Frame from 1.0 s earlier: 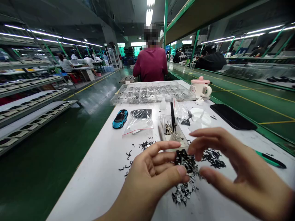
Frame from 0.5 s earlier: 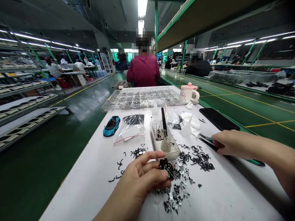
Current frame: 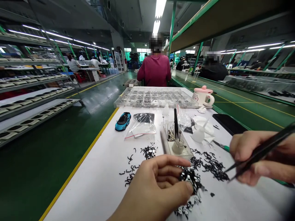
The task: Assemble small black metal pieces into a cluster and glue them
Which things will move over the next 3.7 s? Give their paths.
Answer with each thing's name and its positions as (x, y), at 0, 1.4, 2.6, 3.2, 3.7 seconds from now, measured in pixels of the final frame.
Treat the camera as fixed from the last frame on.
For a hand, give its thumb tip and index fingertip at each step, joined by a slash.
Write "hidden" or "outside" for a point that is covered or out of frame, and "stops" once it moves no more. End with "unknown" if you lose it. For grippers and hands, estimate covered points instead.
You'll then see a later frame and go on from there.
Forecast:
black metal piece cluster: (188, 176) (191, 183) (191, 187) (191, 187) (185, 176)
black tweezers: (263, 152) (214, 156) (209, 158) (217, 159) (227, 181)
left hand: (196, 189)/(187, 169) (198, 191)/(197, 173) (191, 189)/(193, 174) (194, 192)/(182, 173) (189, 186)/(177, 169)
right hand: (248, 163)/(240, 157) (203, 164)/(202, 169) (200, 169)/(199, 172) (207, 168)/(207, 172) (214, 190)/(213, 179)

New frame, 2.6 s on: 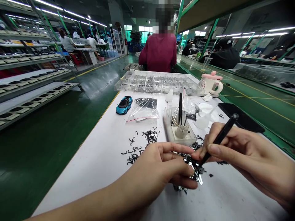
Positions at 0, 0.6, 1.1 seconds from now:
black metal piece cluster: (194, 167) (195, 167) (189, 157)
black tweezers: (218, 141) (227, 141) (237, 163)
left hand: (195, 169)/(196, 156) (198, 172)/(185, 154) (193, 166)/(180, 150)
right hand: (206, 151)/(204, 154) (214, 150)/(213, 154) (218, 170)/(221, 160)

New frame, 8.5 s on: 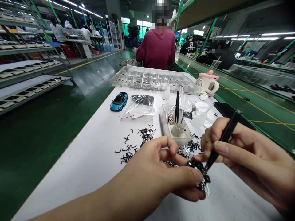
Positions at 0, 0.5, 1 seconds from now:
black tweezers: (222, 141) (216, 144) (211, 146)
left hand: (211, 183)/(178, 159) (207, 177)/(174, 160) (210, 186)/(175, 159)
right hand: (214, 143)/(213, 146) (209, 143)/(210, 148) (202, 146)/(205, 152)

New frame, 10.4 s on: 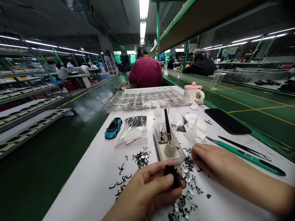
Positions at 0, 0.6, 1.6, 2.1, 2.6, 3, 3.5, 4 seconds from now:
black metal piece cluster: (172, 176) (176, 178) (173, 180) (175, 180) (177, 180) (179, 181) (181, 184) (182, 189)
right hand: (198, 157)/(197, 165) (198, 165)/(190, 168) (202, 195)/(203, 205) (198, 194)/(200, 202) (200, 195)/(200, 207) (201, 197)/(198, 206) (200, 201)/(191, 202) (201, 202)/(188, 206)

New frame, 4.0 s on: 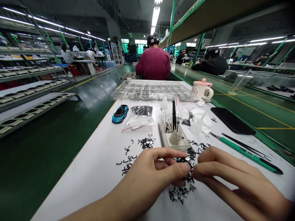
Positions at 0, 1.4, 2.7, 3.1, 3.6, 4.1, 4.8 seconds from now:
black metal piece cluster: (187, 167) (186, 169) (189, 171) (190, 176) (192, 177) (193, 167) (183, 164)
left hand: (196, 167)/(189, 156) (196, 172)/(187, 158) (186, 166)/(189, 156) (189, 172)/(196, 162) (190, 171)/(195, 161) (204, 177)/(191, 149) (191, 164)/(183, 152)
right hand: (204, 179)/(193, 181) (197, 177)/(195, 185) (199, 176)/(199, 177) (197, 180)/(196, 177) (200, 184)/(196, 179) (200, 175)/(198, 167) (190, 170)/(193, 167)

